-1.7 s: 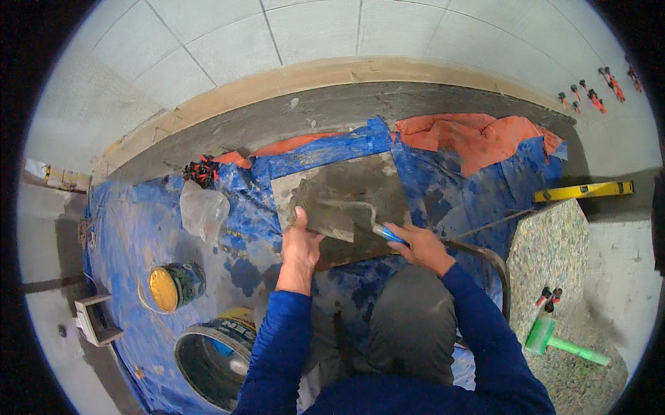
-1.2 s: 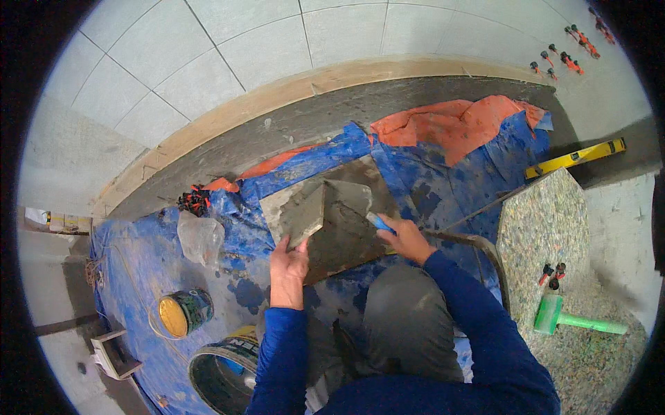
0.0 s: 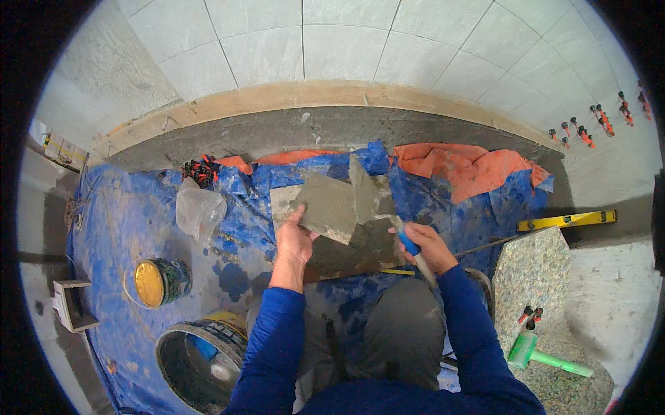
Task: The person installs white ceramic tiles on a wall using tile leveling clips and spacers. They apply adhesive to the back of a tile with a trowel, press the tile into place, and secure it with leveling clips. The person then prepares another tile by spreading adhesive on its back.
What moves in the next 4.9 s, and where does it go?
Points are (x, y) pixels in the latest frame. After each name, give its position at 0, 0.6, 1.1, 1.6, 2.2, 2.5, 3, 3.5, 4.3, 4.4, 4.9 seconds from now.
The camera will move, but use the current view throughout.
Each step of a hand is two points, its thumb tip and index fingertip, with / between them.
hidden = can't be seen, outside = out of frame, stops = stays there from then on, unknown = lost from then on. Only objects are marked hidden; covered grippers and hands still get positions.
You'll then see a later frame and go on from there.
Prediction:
small square tile with adhesive: (326, 206) (337, 197) (285, 209) hidden hidden outside outside (111, 412) hidden hidden hidden
blue-handled pointed trowel: (389, 216) (410, 208) (419, 249) (509, 313) hidden outside (355, 401) hidden hidden hidden hidden
left hand: (300, 205)/(304, 200) (305, 201)/(313, 194) (265, 233)/(271, 220) unknown
right hand: (406, 229)/(394, 233) (411, 237)/(416, 225) (422, 272)/(427, 254) (509, 357)/(520, 327) unknown

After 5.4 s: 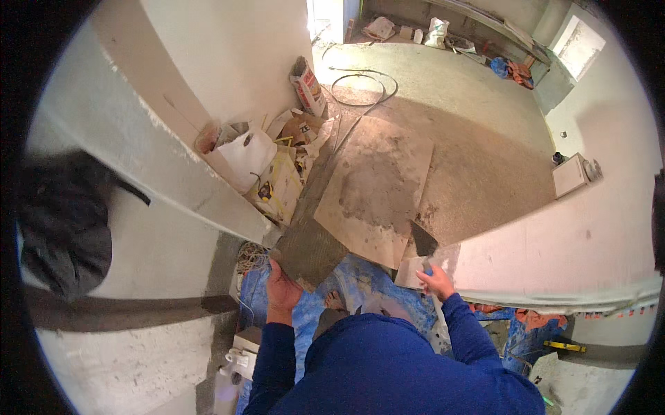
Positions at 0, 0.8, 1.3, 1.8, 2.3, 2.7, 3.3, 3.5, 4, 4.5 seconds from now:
small square tile with adhesive: (309, 254) (325, 103) (291, 76) (275, 84) (304, 82) (317, 89) (314, 86) (311, 87) (303, 93) (333, 142)
blue-handled pointed trowel: (426, 255) (376, 86) (364, 64) (315, 47) (307, 75) (308, 82) (308, 83) (305, 77) (306, 60) (302, 53)
left hand: (273, 260)/(290, 246) (308, 105)/(311, 109) (267, 83)/(276, 81) (265, 87)/(265, 87) (305, 76)/(300, 81) (320, 81)/(315, 90) (316, 80)/(310, 85) (313, 81)/(307, 86) (310, 86)/(302, 89) (359, 136)/(344, 144)
right hand: (417, 272)/(421, 273) (381, 98)/(381, 89) (370, 68)/(373, 68) (331, 45)/(324, 44) (308, 69)/(309, 69) (305, 78)/(306, 79) (306, 79)/(307, 80) (307, 70)/(308, 73) (311, 49)/(313, 51) (308, 42)/(309, 46)

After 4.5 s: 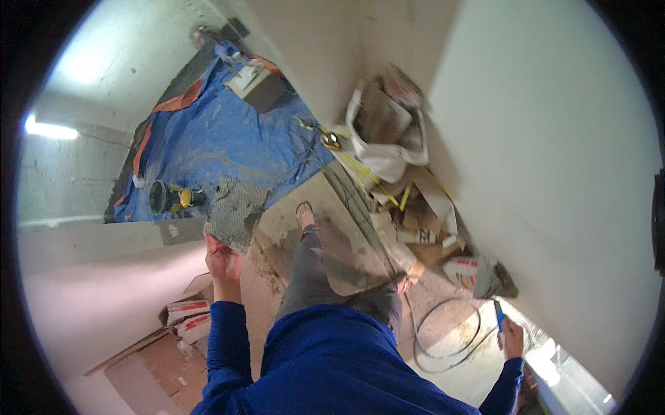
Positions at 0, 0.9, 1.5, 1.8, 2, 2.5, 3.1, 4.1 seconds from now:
small square tile with adhesive: (236, 213) (141, 181) (125, 191) (118, 192) (118, 202) (133, 198) (129, 240) (167, 259)
blue-handled pointed trowel: (498, 301) (192, 93) (137, 113) (117, 137) (111, 156) (109, 201) (118, 246) (172, 267)
left hand: (207, 233)/(217, 217) (133, 203)/(136, 191) (122, 205)/(123, 201) (117, 204)/(118, 201) (118, 208)/(119, 209) (132, 192)/(133, 199) (127, 230)/(130, 237) (165, 248)/(168, 255)
right hand: (504, 321)/(501, 318) (197, 85)/(205, 86) (139, 104)/(143, 105) (118, 128)/(122, 128) (111, 147)/(115, 149) (106, 194)/(110, 195) (112, 239)/(116, 240) (166, 264)/(169, 269)

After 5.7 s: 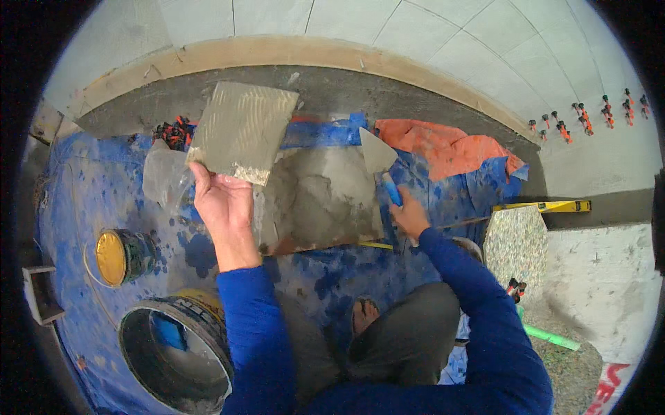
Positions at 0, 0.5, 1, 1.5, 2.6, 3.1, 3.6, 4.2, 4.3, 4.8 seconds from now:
small square tile with adhesive: (243, 131) (242, 124) (243, 124) (237, 125) (226, 127) (228, 128) (223, 132) (225, 129) (224, 130) (212, 132)
blue-handled pointed trowel: (384, 172) (360, 231) (353, 206) (333, 204) (341, 216) (342, 200) (334, 207) (331, 206) (325, 210) (339, 208)
left hand: (192, 162)/(206, 138) (191, 158)/(204, 133) (193, 157)/(204, 131) (185, 157)/(196, 134) (177, 159)/(188, 138) (178, 158)/(193, 133) (172, 161)/(189, 132) (176, 157)/(192, 129) (174, 158)/(190, 130) (163, 164)/(178, 134)
right hand: (392, 209)/(396, 191) (351, 249)/(360, 241) (354, 226)/(356, 203) (338, 220)/(344, 209) (344, 235)/(352, 223) (347, 225)/(354, 212) (344, 228)/(355, 216) (334, 229)/(341, 211) (335, 230)/(340, 211) (337, 224)/(345, 217)

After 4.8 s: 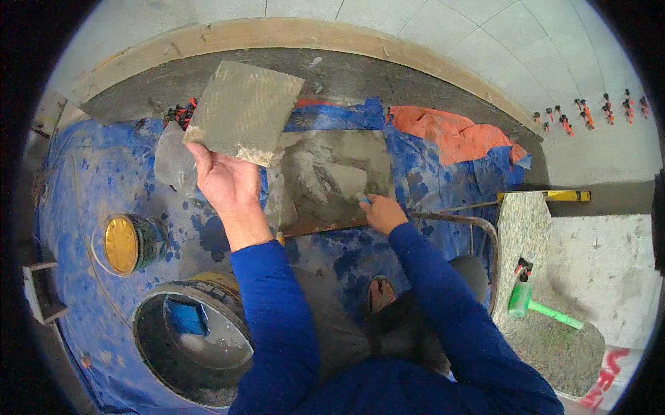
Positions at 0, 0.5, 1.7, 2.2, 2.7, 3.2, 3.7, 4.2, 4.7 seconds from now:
small square tile with adhesive: (244, 111) (250, 115) (237, 120) (230, 121) (234, 120) (231, 121) (240, 116) (248, 113) (238, 117)
blue-handled pointed trowel: (357, 193) (362, 168) (344, 142) (315, 213) (300, 217) (326, 209) (334, 201) (352, 204) (359, 148)
orange-handled trowel: (279, 233) (279, 233) (279, 233) (279, 233) (288, 237) (291, 245) stops
left hand: (190, 142)/(205, 112) (193, 142)/(214, 110) (180, 152)/(201, 115) (173, 155)/(196, 118) (178, 151)/(196, 117) (176, 153)/(197, 119) (181, 147)/(203, 113) (192, 143)/(214, 110) (179, 152)/(200, 116)
right hand: (356, 209)/(362, 202) (368, 188)/(370, 176) (361, 159)/(357, 146) (321, 237)/(326, 221) (293, 221)/(299, 219) (321, 205)/(317, 214) (337, 201)/(331, 209) (354, 223)/(361, 210) (358, 164)/(362, 156)

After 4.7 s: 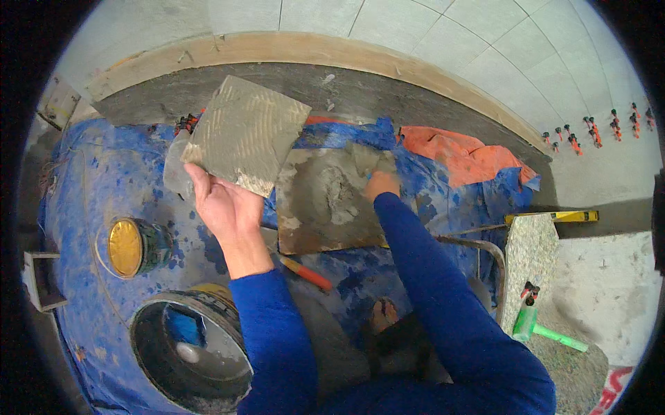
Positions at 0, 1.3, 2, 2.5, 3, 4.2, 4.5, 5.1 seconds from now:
small square tile with adhesive: (247, 134) (251, 134) (264, 130) (268, 129) (262, 132) (261, 137) stops
blue-handled pointed trowel: (369, 168) (337, 231) (388, 227) (359, 210) (360, 203) (346, 192) (359, 196) (336, 205)
left hand: (188, 165)/(210, 130) (191, 161)/(216, 126) (205, 154)/(229, 122) (208, 152)/(233, 121) (201, 154)/(228, 122) (202, 158)/(233, 127) stops
right hand: (367, 185)/(372, 176) (338, 235)/(344, 239) (399, 235)/(403, 222) (361, 228)/(370, 220) (363, 211)/(370, 210) (354, 205)/(357, 199) (362, 202)/(368, 196) (348, 206)/(356, 210)

